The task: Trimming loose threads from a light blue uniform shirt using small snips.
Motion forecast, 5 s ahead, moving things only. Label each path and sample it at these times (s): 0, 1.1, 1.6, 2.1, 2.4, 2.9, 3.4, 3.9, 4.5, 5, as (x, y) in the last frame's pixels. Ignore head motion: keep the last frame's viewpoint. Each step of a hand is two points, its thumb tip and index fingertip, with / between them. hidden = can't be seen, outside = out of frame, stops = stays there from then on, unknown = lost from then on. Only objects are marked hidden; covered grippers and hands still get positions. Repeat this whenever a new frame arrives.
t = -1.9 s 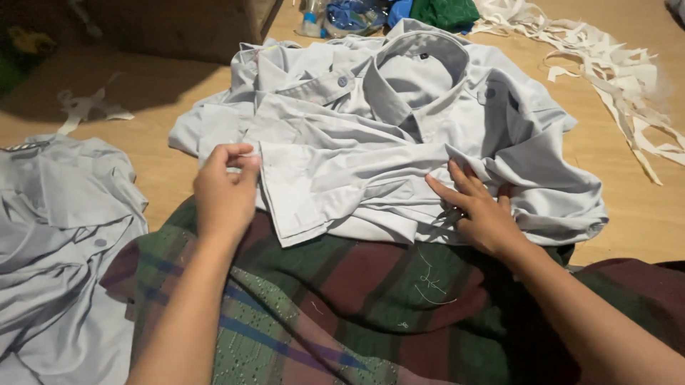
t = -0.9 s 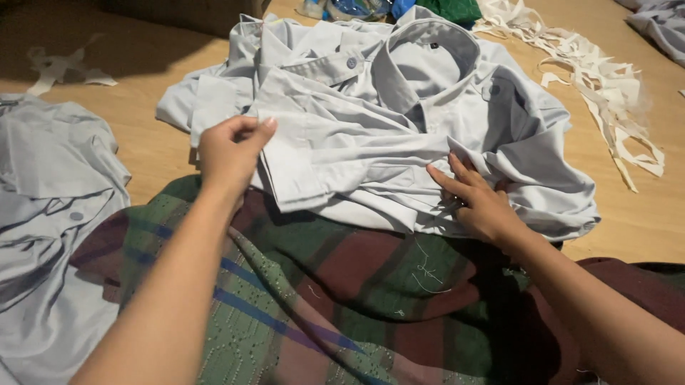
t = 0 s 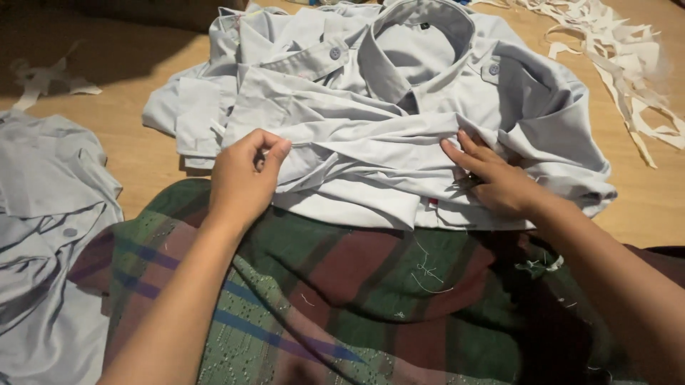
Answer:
light blue uniform shirt: (407, 134) (404, 148) (407, 143) (406, 138) (402, 138) (402, 142) (405, 144) (406, 144) (406, 142) (402, 139)
small black thread snips: (467, 181) (363, 145) (335, 168) (323, 160) (320, 157) (340, 162) (328, 170) (324, 167) (401, 134) (447, 155)
left hand: (289, 146)/(288, 152) (300, 152)/(297, 158) (301, 145)/(298, 149) (298, 142)/(302, 145) (304, 142)/(303, 145) (299, 142)/(299, 154) (292, 146)/(295, 165) (295, 138)/(301, 155) (322, 150)/(273, 129) (292, 153)/(299, 153)
right hand: (479, 190)/(444, 148) (340, 146)/(355, 126) (322, 178)/(330, 152) (312, 168)/(321, 145) (312, 168)/(321, 149) (329, 172)/(347, 152) (315, 178)/(328, 154) (317, 172)/(328, 153) (365, 131)/(371, 149) (425, 125)/(413, 148)

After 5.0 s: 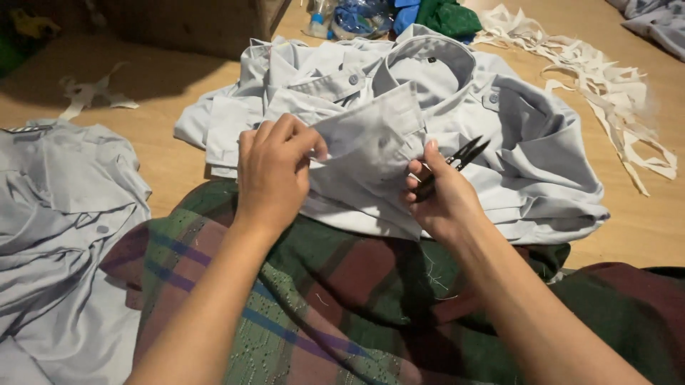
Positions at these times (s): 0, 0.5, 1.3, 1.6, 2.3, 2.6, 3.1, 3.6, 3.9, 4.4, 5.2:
small black thread snips: (453, 166) (438, 170) (426, 151) (408, 163) (358, 195) (357, 195) hidden hidden hidden hidden (396, 242)
left hand: (311, 160)/(319, 160) (326, 229)/(330, 223) (334, 197)/(332, 188) (336, 194)/(327, 153) (332, 188)/(315, 157) (332, 188)/(316, 155) (333, 188)/(313, 154) (331, 191)/(316, 154) (332, 192)/(320, 155) (331, 194)/(318, 155) (389, 142)/(385, 144)
right hand: (433, 138)/(421, 159) (412, 150)/(406, 160) (414, 131)/(423, 130) (371, 149)/(378, 137) (354, 205)/(358, 181) (356, 204)/(357, 181) (389, 233)/(390, 218) (377, 174)/(385, 150) (378, 188)/(381, 181) (428, 143)/(426, 144) (409, 251)/(407, 241)

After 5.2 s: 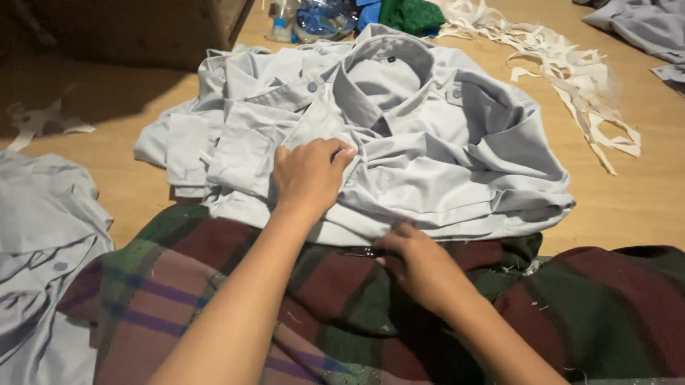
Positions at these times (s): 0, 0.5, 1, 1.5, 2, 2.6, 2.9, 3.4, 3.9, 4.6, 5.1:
light blue uniform shirt: (383, 155) (383, 153) (379, 148) (381, 148) (384, 144) (380, 150) (383, 154) (391, 154) (378, 155) (359, 161) (356, 160)
small black thread snips: (366, 252) (399, 236) (362, 163) (357, 170) (346, 162) (416, 158) (490, 162) (511, 223) (401, 155) (307, 195) (310, 194)
left hand: (350, 151)/(347, 152) (347, 160)/(346, 158) (335, 151)/(337, 153) (317, 149)/(323, 154) (321, 147)/(325, 154) (313, 143)/(320, 150) (394, 218)/(377, 231) (334, 181)/(321, 176) (267, 167)/(277, 181) (231, 154)/(252, 178) (218, 160)/(235, 175)
right hand: (380, 261)/(378, 250) (406, 246)/(398, 238) (363, 174)/(363, 157) (364, 185)/(362, 166) (355, 176)/(353, 163) (397, 155)/(402, 153) (509, 155)/(477, 174) (480, 231)/(481, 223) (375, 158)/(385, 169) (302, 209)/(276, 184) (300, 206)/(282, 173)

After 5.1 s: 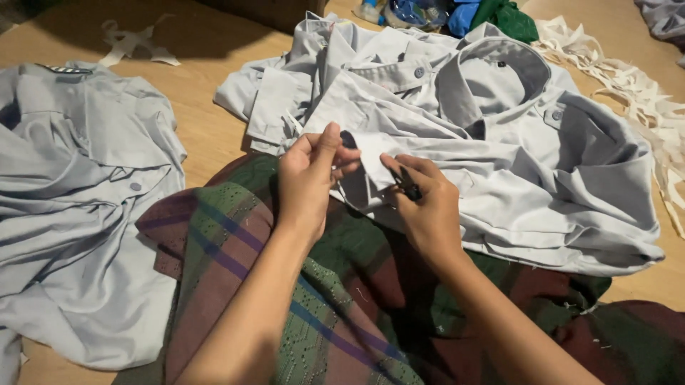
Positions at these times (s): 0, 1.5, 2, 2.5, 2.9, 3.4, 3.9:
light blue uniform shirt: (466, 160) (478, 163) stops
small black thread snips: (406, 183) (384, 172) (384, 181) (400, 177) (422, 172) (427, 181) (419, 192)
left hand: (333, 127)/(338, 145) (369, 201)/(368, 202) (373, 189)/(369, 193) (381, 193)/(375, 184) (382, 197)/(379, 189) (381, 193)/(374, 182) (378, 191)/(377, 190)
right hand: (392, 191)/(383, 155) (389, 189)/(392, 183) (398, 196)/(403, 191) (405, 194)/(408, 185) (397, 191)/(403, 193) (393, 191)/(402, 191) (384, 206)/(386, 192)

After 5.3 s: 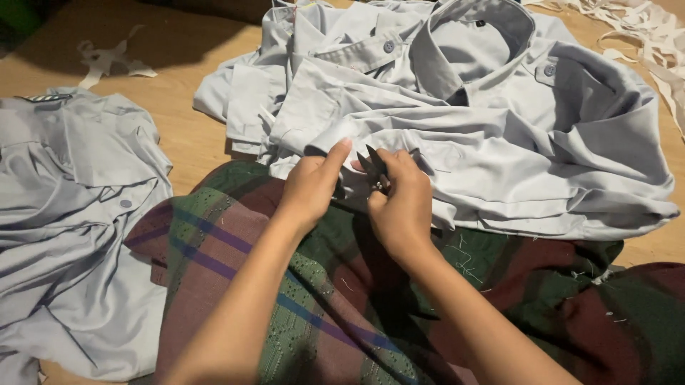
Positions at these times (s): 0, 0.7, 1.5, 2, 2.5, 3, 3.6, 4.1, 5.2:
light blue uniform shirt: (454, 134) (457, 134) (454, 133) (451, 134) (453, 132) (443, 126) (447, 122) (458, 127) (480, 121)
small black thread snips: (376, 170) (369, 166) (398, 150) (394, 150) (416, 151) (508, 162) (606, 173) (675, 192) (635, 256)
left hand: (344, 149)/(339, 193) (348, 164)/(344, 186) (360, 164)/(341, 188) (362, 168)/(352, 179) (345, 149)/(340, 151) (276, 83)/(278, 66) (362, 130)/(349, 91) (363, 133)/(352, 83) (623, 64)/(621, 71)
right hand: (380, 195)/(371, 156) (383, 187)/(376, 162) (371, 170)/(374, 157) (368, 165)/(369, 164) (377, 165)/(388, 163) (552, 178)/(548, 171) (584, 173)/(583, 138) (643, 180)/(652, 169) outside/(676, 228)

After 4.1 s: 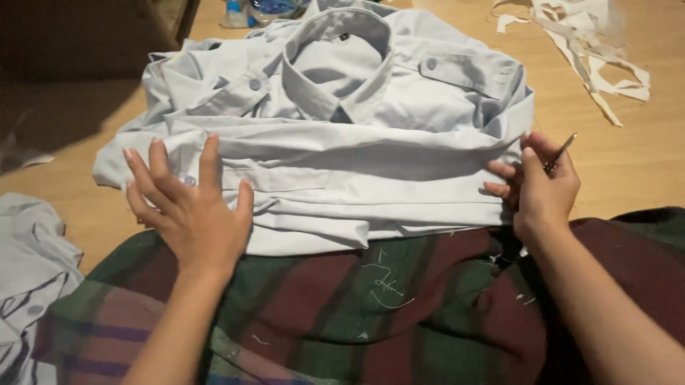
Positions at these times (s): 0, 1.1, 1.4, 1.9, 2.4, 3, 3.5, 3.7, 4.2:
light blue uniform shirt: (337, 150) (362, 136) (362, 131) (344, 143) (335, 145) (333, 145) (311, 150) (295, 150) (256, 149)
small black thread snips: (557, 157) (541, 227) (584, 201) (528, 182) (407, 215) (458, 164) (469, 165) (475, 109) hidden
left hand: (243, 182)/(209, 139) (480, 48)/(484, 52) (489, 68)/(476, 45) (380, 184)/(377, 138) (357, 141)/(357, 152) (267, 153)/(264, 157) (177, 181)/(180, 172) (192, 192)/(136, 188) (182, 171)/(126, 146)
right hand: (527, 153)/(534, 140) (576, 185)/(568, 190) (551, 184)/(561, 191) (518, 180)/(537, 174) (402, 237)/(390, 196) (433, 147)/(441, 166) (480, 127)/(484, 141) (454, 97)/(470, 95) (254, 206)/(264, 194)

